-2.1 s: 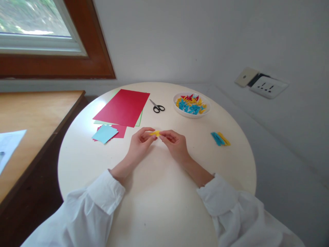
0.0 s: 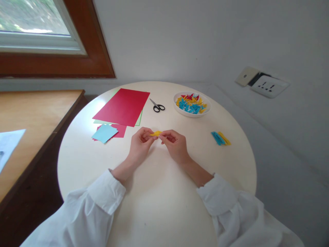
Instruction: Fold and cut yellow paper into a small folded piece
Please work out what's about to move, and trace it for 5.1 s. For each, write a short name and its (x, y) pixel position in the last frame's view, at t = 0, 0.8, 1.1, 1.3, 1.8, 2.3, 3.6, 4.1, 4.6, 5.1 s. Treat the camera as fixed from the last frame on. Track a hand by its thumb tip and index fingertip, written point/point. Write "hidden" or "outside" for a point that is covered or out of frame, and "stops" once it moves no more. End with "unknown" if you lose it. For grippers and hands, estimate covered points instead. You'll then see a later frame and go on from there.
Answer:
left hand: (159, 137)/(153, 134) (160, 136)/(151, 135) (159, 136)/(151, 135) (159, 136)/(151, 135) (159, 136)/(156, 135) (159, 136)/(157, 144) (159, 136)/(156, 144) (159, 137)/(157, 145) (159, 136)/(160, 139) (156, 136)/(156, 138)
right hand: (159, 136)/(160, 136) (159, 136)/(160, 137) (158, 137)/(160, 136) (158, 136)/(161, 136) (158, 137)/(162, 134) (159, 133)/(163, 141) (161, 132)/(164, 145) (160, 133)/(164, 146) (160, 133)/(161, 144) (163, 132)/(162, 141)

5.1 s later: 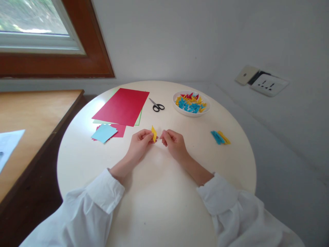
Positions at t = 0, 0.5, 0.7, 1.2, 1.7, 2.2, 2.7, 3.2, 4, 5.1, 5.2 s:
small folded yellow paper: (154, 133) (159, 141) (158, 140) (155, 137) (156, 137) (157, 137) (158, 135) (158, 135) (160, 135) (162, 140) (164, 138)
left hand: (155, 135)/(155, 137) (160, 139)/(158, 143) (159, 138)/(157, 140) (156, 135)/(154, 136) (157, 136)/(156, 136) (157, 138)/(156, 138) (159, 138)/(157, 138) (158, 137)/(157, 138) (157, 138)/(156, 138) (160, 139)/(158, 145) (162, 139)/(159, 148)
right hand: (162, 131)/(161, 140) (159, 136)/(160, 130) (159, 136)/(160, 131) (158, 139)/(156, 136) (158, 139)/(157, 138) (158, 138)/(157, 138) (157, 137)/(158, 137) (158, 137)/(159, 138) (157, 137)/(163, 133) (160, 134)/(166, 145) (159, 133)/(165, 145)

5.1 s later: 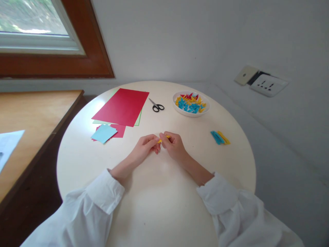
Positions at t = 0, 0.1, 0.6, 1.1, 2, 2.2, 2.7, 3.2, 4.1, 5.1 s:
small folded yellow paper: (162, 140) (164, 138) (162, 139) (162, 139) (162, 139) (162, 139) (161, 139) (156, 132) stops
left hand: (160, 139)/(158, 146) (162, 139)/(159, 148) (161, 139)/(158, 148) (161, 138)/(158, 147) (159, 139)/(156, 147) (160, 139)/(157, 147) (161, 137)/(157, 147) (155, 132)/(154, 141) (156, 134)/(158, 135) (158, 136)/(158, 130)
right hand: (160, 134)/(166, 145) (159, 134)/(165, 145) (159, 133)/(164, 146) (159, 133)/(164, 145) (164, 129)/(169, 142) (163, 130)/(169, 143) (159, 132)/(165, 145) (159, 134)/(163, 141) (156, 138)/(156, 137) (159, 136)/(157, 137)

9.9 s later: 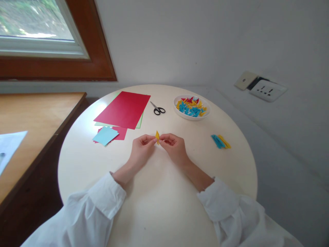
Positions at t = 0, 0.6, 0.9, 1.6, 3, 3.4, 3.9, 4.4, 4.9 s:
small folded yellow paper: (157, 137) (157, 138) (156, 139) (155, 138) (154, 137) (154, 138) (154, 138) (154, 142) (152, 143)
left hand: (158, 139)/(157, 140) (158, 140)/(156, 137) (158, 142)/(158, 141) (160, 139)/(157, 142) (159, 139)/(156, 144) (158, 141)/(155, 145) (158, 140)/(156, 146) (143, 127)/(142, 134) (160, 141)/(155, 151)
right hand: (158, 141)/(159, 139) (158, 141)/(162, 138) (157, 142)/(162, 137) (158, 142)/(163, 136) (155, 145)/(155, 147) (155, 146)/(156, 149) (154, 144)/(156, 150) (154, 148)/(156, 154) (154, 147)/(155, 155)

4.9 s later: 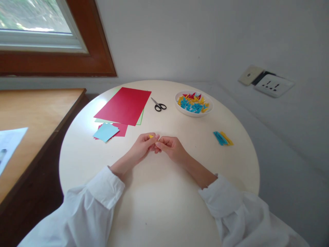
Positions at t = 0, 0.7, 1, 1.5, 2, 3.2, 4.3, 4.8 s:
small folded yellow paper: (153, 138) (154, 139) (152, 136) (152, 136) (160, 139) (159, 136) stops
left hand: (161, 136)/(155, 147) (160, 135)/(156, 145) (153, 129)/(149, 142) (157, 130)/(154, 141) (162, 138)/(162, 144) (160, 138)/(157, 136) (157, 136)/(159, 134) (157, 137)/(159, 134)
right hand: (155, 143)/(156, 151) (157, 141)/(159, 149) (160, 143)/(163, 150) (158, 136)/(159, 141) (162, 133)/(161, 133) (159, 137)/(161, 132) (161, 138)/(158, 133) (160, 138)/(159, 133)

